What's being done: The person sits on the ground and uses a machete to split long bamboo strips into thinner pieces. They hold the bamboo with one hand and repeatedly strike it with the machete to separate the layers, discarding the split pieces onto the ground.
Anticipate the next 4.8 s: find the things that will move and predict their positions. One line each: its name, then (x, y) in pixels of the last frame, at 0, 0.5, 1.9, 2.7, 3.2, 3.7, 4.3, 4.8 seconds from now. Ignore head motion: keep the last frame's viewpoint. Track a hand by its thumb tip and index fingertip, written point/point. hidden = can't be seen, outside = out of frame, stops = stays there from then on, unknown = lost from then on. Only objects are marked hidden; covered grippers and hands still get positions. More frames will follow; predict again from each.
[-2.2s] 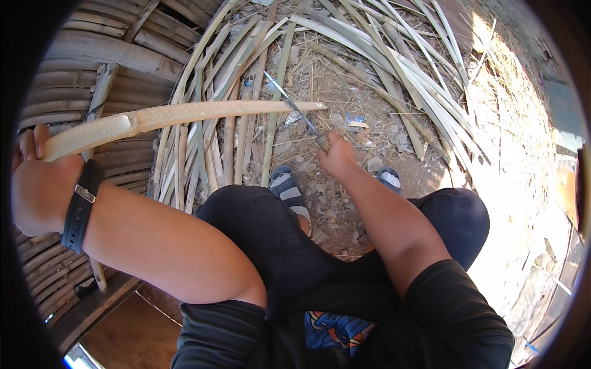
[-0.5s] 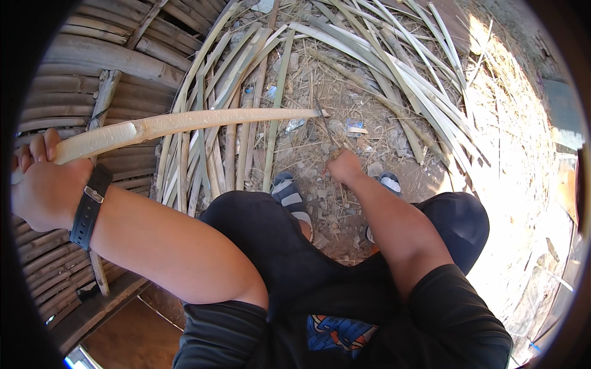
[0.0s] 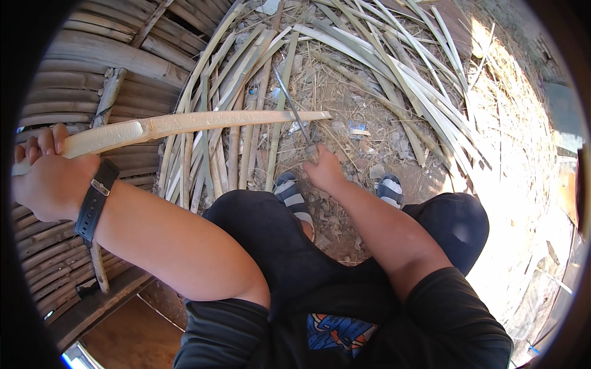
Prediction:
machete with wooden handle: (295, 113) (247, 102) (239, 93) (284, 102) (293, 111) (269, 116) (250, 107) (230, 101)
right hand: (305, 163)/(315, 151) (276, 156)/(281, 138) (261, 158)/(269, 138) (295, 153)/(305, 139) (304, 162)/(312, 148) (289, 170)/(298, 154) (278, 166)/(282, 148) (268, 167)/(269, 147)

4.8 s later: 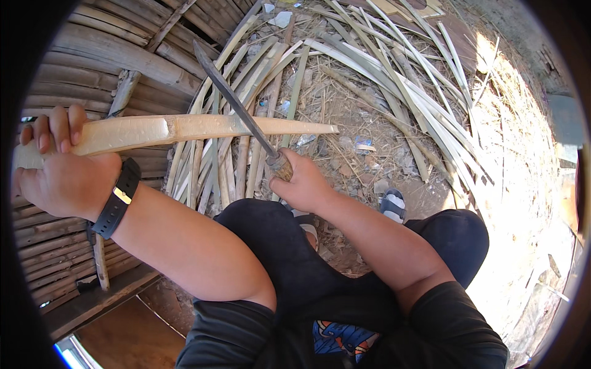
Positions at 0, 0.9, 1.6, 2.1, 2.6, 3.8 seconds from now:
machete with wooden handle: (243, 113) (313, 126) (302, 118) (313, 121) (300, 118) (273, 115)
right hand: (277, 178)/(278, 159) (316, 172)/(320, 163) (311, 170)/(314, 157) (315, 169)/(318, 161) (316, 163)/(313, 152) (311, 168)/(309, 159)

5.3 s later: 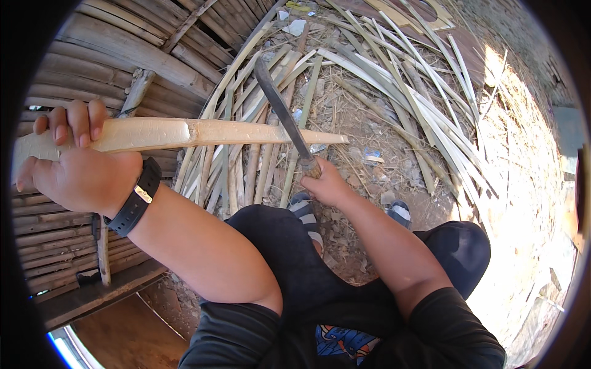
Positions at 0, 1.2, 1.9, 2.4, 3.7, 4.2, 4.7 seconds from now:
machete with wooden handle: (286, 118) (318, 128) (319, 128) (331, 139) (344, 86) (304, 81) (325, 61)
wide pale bamboo strip: (196, 132) (199, 131) (194, 131) (193, 132) (190, 144) (219, 138) (251, 94)
right hand: (301, 178)/(302, 169) (320, 177)/(320, 169) (324, 176)/(325, 168) (326, 181)/(330, 172) (334, 146)/(343, 138) (350, 170)/(356, 120) (382, 151)/(387, 123)

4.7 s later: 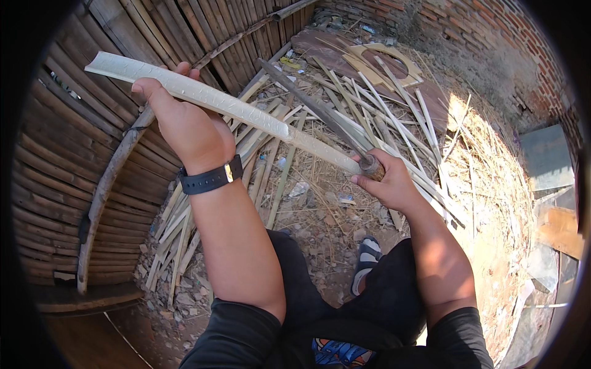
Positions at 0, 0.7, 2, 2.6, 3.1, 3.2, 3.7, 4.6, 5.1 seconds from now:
machete with wooden handle: (321, 116) (442, 125) (378, 177) (380, 176) (379, 177) (379, 177) (378, 174) (296, 133) (337, 112)
narrow greenish-tan bamboo strip: (220, 183) (220, 183) (220, 183) (217, 192) (213, 191) (210, 190) (189, 204) (256, 190) (275, 137)
left hand: (134, 92)/(167, 70) (32, 218)/(34, 166) (225, 273)/(213, 266) (220, 266)/(208, 263) (212, 266)/(205, 266) (206, 265)/(199, 266) (176, 259)/(175, 265) (241, 164)/(232, 140) (82, 56)/(105, 41)
right hand: (357, 181)/(361, 162) (451, 177)/(453, 164) (404, 205)/(407, 199) (407, 205)/(408, 200) (406, 206)/(409, 201) (406, 206)/(409, 200) (403, 205)/(405, 197) (318, 189)/(321, 177) (329, 163)/(336, 160)

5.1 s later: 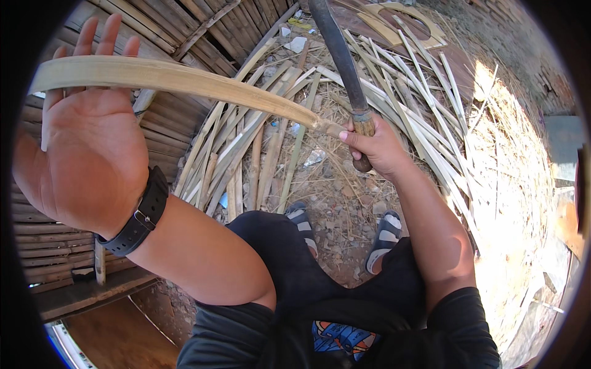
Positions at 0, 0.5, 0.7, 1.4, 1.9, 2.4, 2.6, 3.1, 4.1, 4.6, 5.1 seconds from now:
machete with wooden handle: (347, 74) (326, 81) (334, 71) (308, 64) (366, 38) (406, 29) (467, 48) (472, 97) (349, 133) (292, 152) (302, 154)
narrow greenish-tan bamboo strip: (277, 106) (237, 115) (230, 111) (249, 105) (307, 64) (358, 57) (400, 69) (378, 83) (223, 110) stops
right hand: (340, 136)/(348, 131) (333, 144)/(336, 134) (340, 138)/(344, 129) (321, 146)/(324, 126) (343, 119)/(352, 105) (366, 93)/(378, 86) (408, 69)/(418, 73) (448, 76)/(444, 75) (332, 160)/(339, 168) (300, 196)/(310, 189) (304, 195)/(314, 185)

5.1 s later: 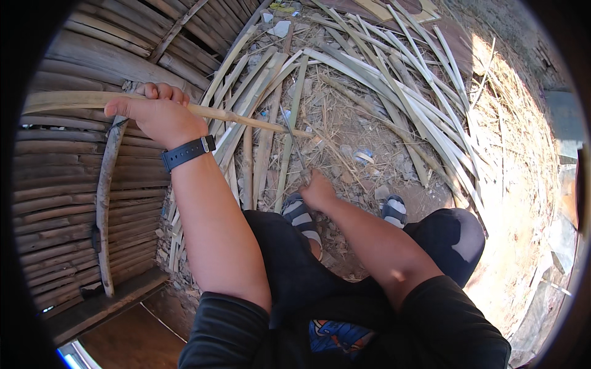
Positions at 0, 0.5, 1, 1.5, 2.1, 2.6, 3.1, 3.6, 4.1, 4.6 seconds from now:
machete with wooden handle: (295, 145) (305, 155) (296, 141) (302, 147) (310, 163) (297, 156) (296, 153) (308, 166) (267, 141) (231, 135)
left hand: (99, 121)/(155, 96) (97, 126)/(147, 103) (85, 126)/(145, 104) (92, 122)/(153, 105) (96, 119)/(159, 102) (91, 125)/(147, 104) (90, 123)/(149, 101) (91, 120)/(152, 99) (90, 127)/(147, 105) (92, 127)/(150, 103)
right hand: (300, 188)/(311, 175) (307, 195)/(316, 183) (303, 186)/(310, 176) (304, 185)/(309, 175) (310, 197)/(315, 191) (301, 197)/(307, 190) (299, 195)/(302, 189) (306, 201)/(312, 196) (281, 192)/(284, 178) (264, 193)/(267, 167)

